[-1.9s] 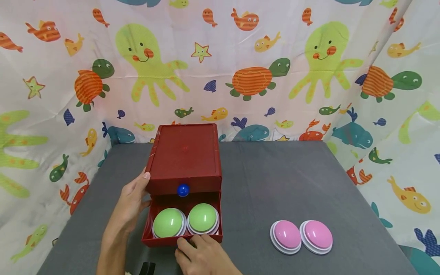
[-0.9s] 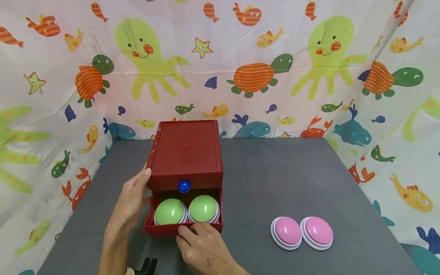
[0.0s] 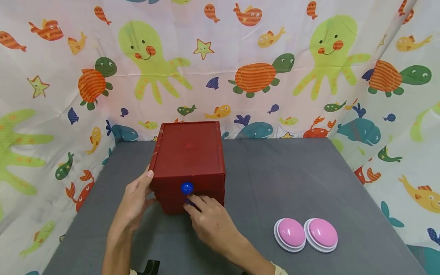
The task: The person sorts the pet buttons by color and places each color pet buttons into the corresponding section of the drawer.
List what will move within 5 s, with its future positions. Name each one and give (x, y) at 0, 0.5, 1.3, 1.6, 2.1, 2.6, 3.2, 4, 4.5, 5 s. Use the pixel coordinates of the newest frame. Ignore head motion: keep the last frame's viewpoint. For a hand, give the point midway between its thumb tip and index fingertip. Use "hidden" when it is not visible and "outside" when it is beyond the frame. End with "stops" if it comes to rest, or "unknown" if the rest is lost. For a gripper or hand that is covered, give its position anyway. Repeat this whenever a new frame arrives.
red drawer with blue knob: (189, 211) (191, 209) (192, 216) (191, 221) (191, 228) stops
pink pet button with white base: (290, 235) (290, 235) (290, 235) (290, 235) (290, 235) (290, 235) (290, 235) (290, 233) (281, 228) (243, 225)
right hand: (191, 208) (196, 215) (192, 230) (191, 245) (188, 263) (202, 247) (269, 218) (277, 233) (273, 223) (236, 222)

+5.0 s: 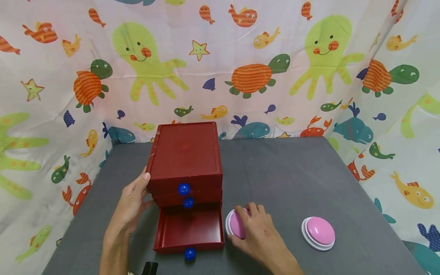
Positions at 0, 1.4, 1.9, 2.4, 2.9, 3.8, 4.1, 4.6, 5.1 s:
pink pet button with white base: (241, 225) (175, 232) stops
pink pet button with white base: (319, 232) (319, 232) (319, 232) (319, 232) (319, 232) (317, 230) (286, 215) (222, 218) (206, 223)
right hand: (234, 221) (167, 234) (173, 234) (219, 213) (285, 210) (308, 225) (282, 212) (217, 219) (199, 226)

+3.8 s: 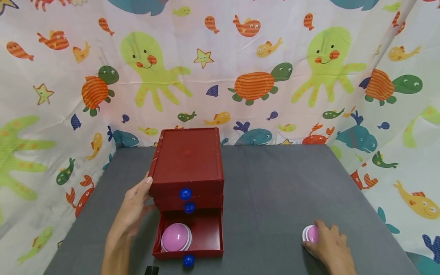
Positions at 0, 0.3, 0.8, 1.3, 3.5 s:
pink pet button with white base: (318, 238) (287, 222) (223, 223) (206, 228) hidden
right hand: (310, 233) (283, 219) (217, 224) (199, 231) unknown

